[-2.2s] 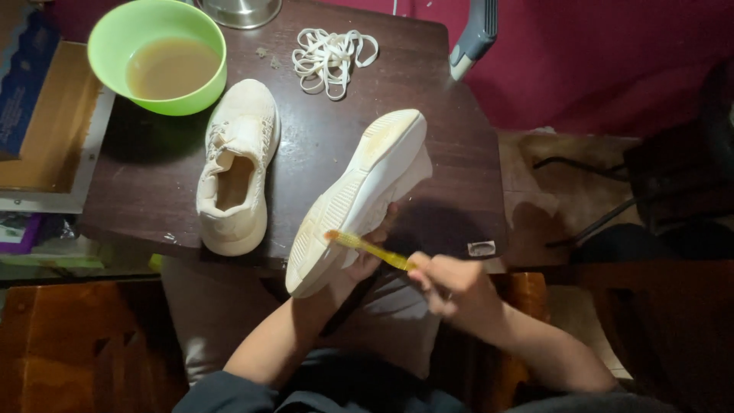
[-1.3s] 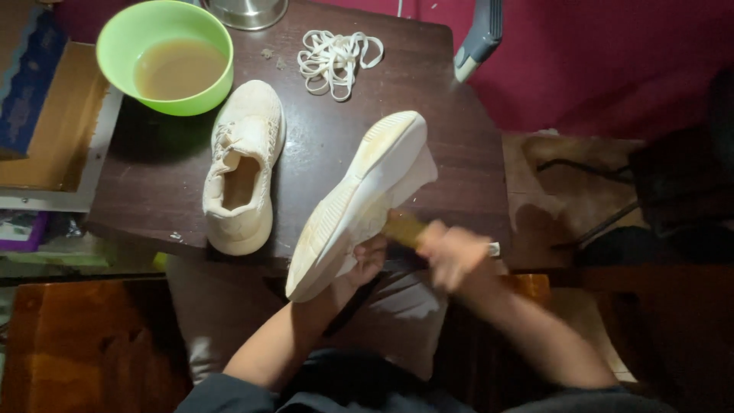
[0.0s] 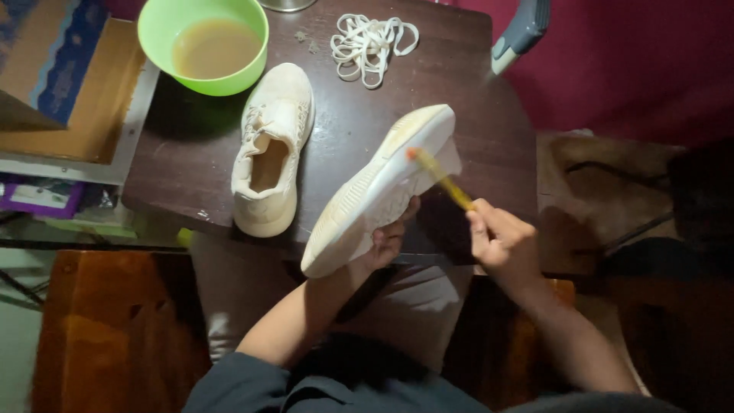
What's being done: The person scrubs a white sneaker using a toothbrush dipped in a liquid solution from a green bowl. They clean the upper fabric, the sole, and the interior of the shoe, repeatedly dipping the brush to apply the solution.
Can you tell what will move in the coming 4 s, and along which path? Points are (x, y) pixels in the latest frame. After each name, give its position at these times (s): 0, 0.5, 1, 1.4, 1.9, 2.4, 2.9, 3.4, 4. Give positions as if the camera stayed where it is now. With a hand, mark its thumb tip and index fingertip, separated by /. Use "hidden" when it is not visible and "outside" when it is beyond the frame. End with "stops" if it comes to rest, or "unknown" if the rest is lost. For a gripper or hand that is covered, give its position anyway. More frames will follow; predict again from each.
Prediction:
white knit sneaker: (381, 189) (379, 200) (378, 180) (377, 193) (368, 174) (404, 198) (436, 222) (445, 221) (446, 222)
yellow toothbrush: (450, 186) (482, 174) (516, 154) (427, 178) (480, 157) (431, 195) (445, 211) (424, 227) (432, 215)
left hand: (367, 215)/(409, 202) (372, 214)/(411, 203) (388, 182)/(396, 146) (397, 202)/(369, 149) (401, 181)/(406, 170) (433, 226)/(434, 225) (466, 262)/(471, 242) (474, 264)/(477, 237) (473, 254)/(470, 229)
right hand: (470, 216)/(470, 204) (493, 213)/(495, 214) (528, 188)/(522, 180) (462, 206)/(448, 186) (514, 200)/(503, 171) (484, 244)/(447, 199) (504, 256)/(461, 219) (439, 248)/(430, 247) (469, 239)/(438, 217)

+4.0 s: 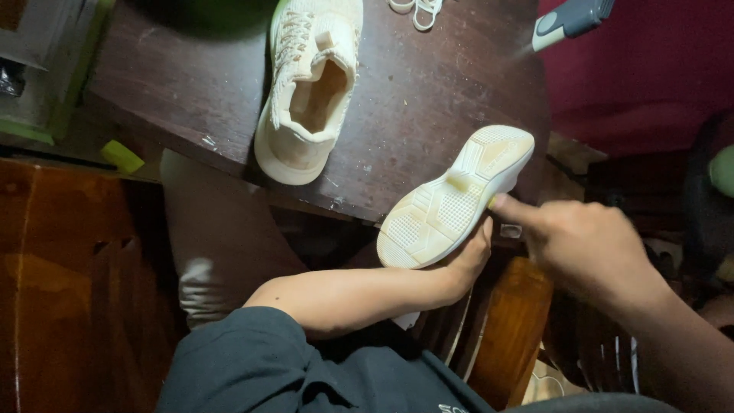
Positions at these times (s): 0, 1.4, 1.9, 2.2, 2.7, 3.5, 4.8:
white knit sneaker: (456, 197) (458, 191) (438, 163) (448, 150) (442, 137) (426, 120) (413, 114)
yellow toothbrush: (491, 201) (558, 130) (548, 149) (555, 147) (513, 154) (464, 193) (569, 133)
left hand: (477, 232)/(479, 208) (481, 228)/(477, 210) (442, 165)/(450, 168) (469, 135)/(481, 141) (424, 91)/(477, 80) (418, 200)/(407, 176) (437, 180)/(433, 151)
right hand: (530, 233)/(495, 203) (609, 156)/(572, 136) (566, 179)/(574, 142) (567, 176)/(558, 150) (521, 176)/(517, 159) (481, 223)/(476, 191) (513, 176)/(515, 204)

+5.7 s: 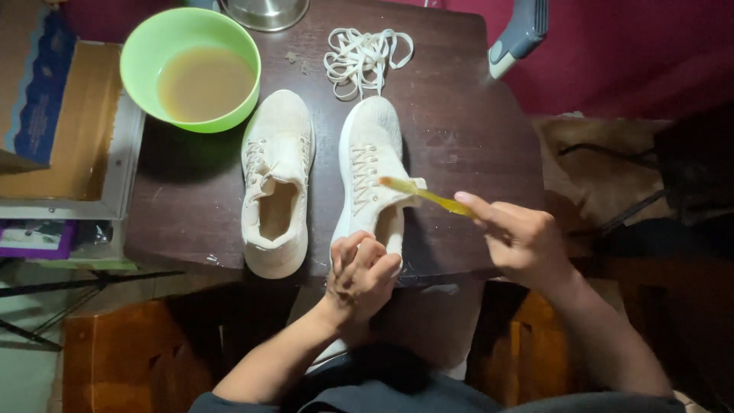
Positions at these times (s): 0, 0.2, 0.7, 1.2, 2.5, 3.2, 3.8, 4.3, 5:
white knit sneaker: (372, 181) (376, 180) (400, 185) (407, 191) (411, 193) (433, 141) (422, 136) (411, 120) (393, 125)
yellow toothbrush: (436, 200) (455, 172) (461, 162) (441, 235) (487, 126) (618, 246) (506, 188) (494, 142) (474, 159)
left hand: (393, 261)/(391, 267) (392, 262)/(394, 274) (407, 264)/(413, 277) (421, 271)/(430, 273) (432, 281)/(432, 282) (434, 185)/(408, 155) (406, 152)/(373, 143) (380, 125)/(350, 124) (359, 134)/(331, 135)
right hand: (479, 218)/(457, 198) (482, 187)/(479, 185) (511, 180)/(479, 153) (512, 252)/(464, 229) (512, 149)/(512, 144) (625, 285)/(648, 258) (531, 225)/(522, 206) (509, 196)/(506, 177) (481, 216)/(480, 184)

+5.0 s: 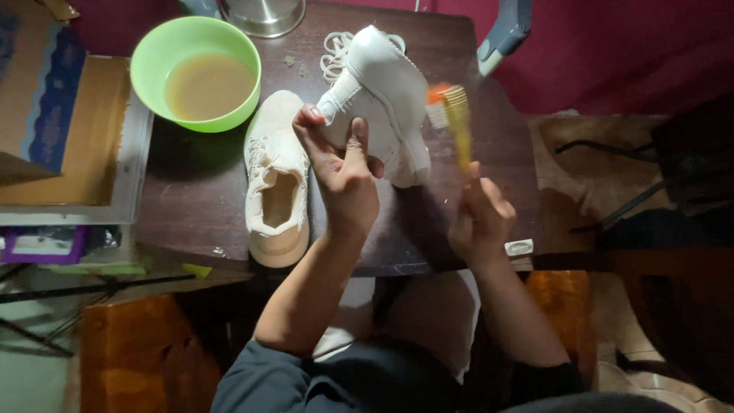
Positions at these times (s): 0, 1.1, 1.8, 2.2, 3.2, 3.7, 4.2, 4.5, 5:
white knit sneaker: (381, 109) (385, 117) (399, 130) (384, 139) (335, 171) (301, 157) (320, 162) (333, 167) (429, 253)
yellow toothbrush: (461, 143) (470, 110) (453, 141) (449, 200) (514, 208) (438, 182) (484, 183) (543, 183) (604, 189)
left hand: (350, 119)/(324, 119) (371, 130)/(369, 71) (385, 157)/(390, 107) (370, 180)/(350, 103) (307, 185)/(204, 164) (247, 207)/(184, 195) (257, 199)/(201, 179) (261, 202)/(220, 183) (358, 270)/(378, 282)
right hand: (470, 198)/(468, 166) (482, 171)/(482, 140) (462, 196)/(463, 170) (466, 242)/(459, 227) (511, 249)/(520, 223) (447, 239)/(451, 207) (475, 227)/(483, 205) (522, 227)/(547, 198) (532, 237)/(562, 198)

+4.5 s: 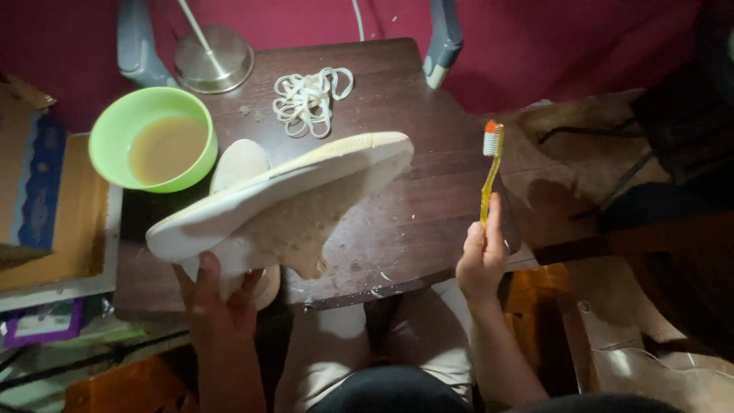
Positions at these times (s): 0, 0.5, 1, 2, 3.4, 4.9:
white knit sneaker: (281, 206) (388, 273) (338, 319) (314, 270) (309, 282) (313, 278)
yellow toothbrush: (490, 184) (536, 182) (419, 203) (450, 213) (411, 244) (398, 226)
left hand: (209, 256)/(173, 242) (323, 302)/(351, 309) (288, 370)/(300, 370) (326, 258)/(351, 231) (330, 262)/(348, 241) (324, 264)/(339, 242)
right hand: (479, 229)/(497, 197) (477, 241)/(504, 197) (395, 260)/(404, 237) (464, 253)/(464, 226) (438, 276)/(429, 247) (429, 254)/(417, 230)

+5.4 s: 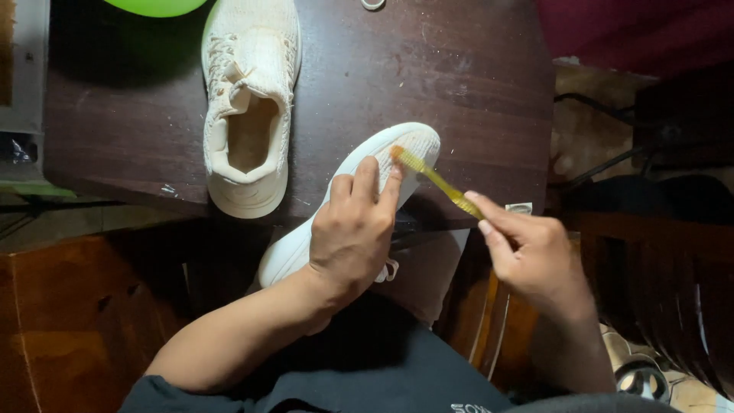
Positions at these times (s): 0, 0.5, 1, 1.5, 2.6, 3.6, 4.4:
white knit sneaker: (350, 209) (350, 205) (353, 203) (389, 223) (381, 207) (326, 111) (346, 137)
yellow toothbrush: (447, 188) (449, 173) (440, 165) (508, 159) (601, 113) (578, 108) (577, 107)
left hand: (376, 191)/(400, 162) (378, 191)/(393, 163) (358, 187)/(367, 154) (380, 210)/(376, 173) (377, 171)/(372, 135) (325, 43)/(311, 37) (328, 235)/(317, 162)
right hand: (486, 227)/(470, 194) (481, 207)/(465, 179) (467, 199)/(454, 176) (527, 203)/(506, 183) (590, 152)/(573, 135) (570, 143)/(563, 129) (571, 141)/(560, 128)

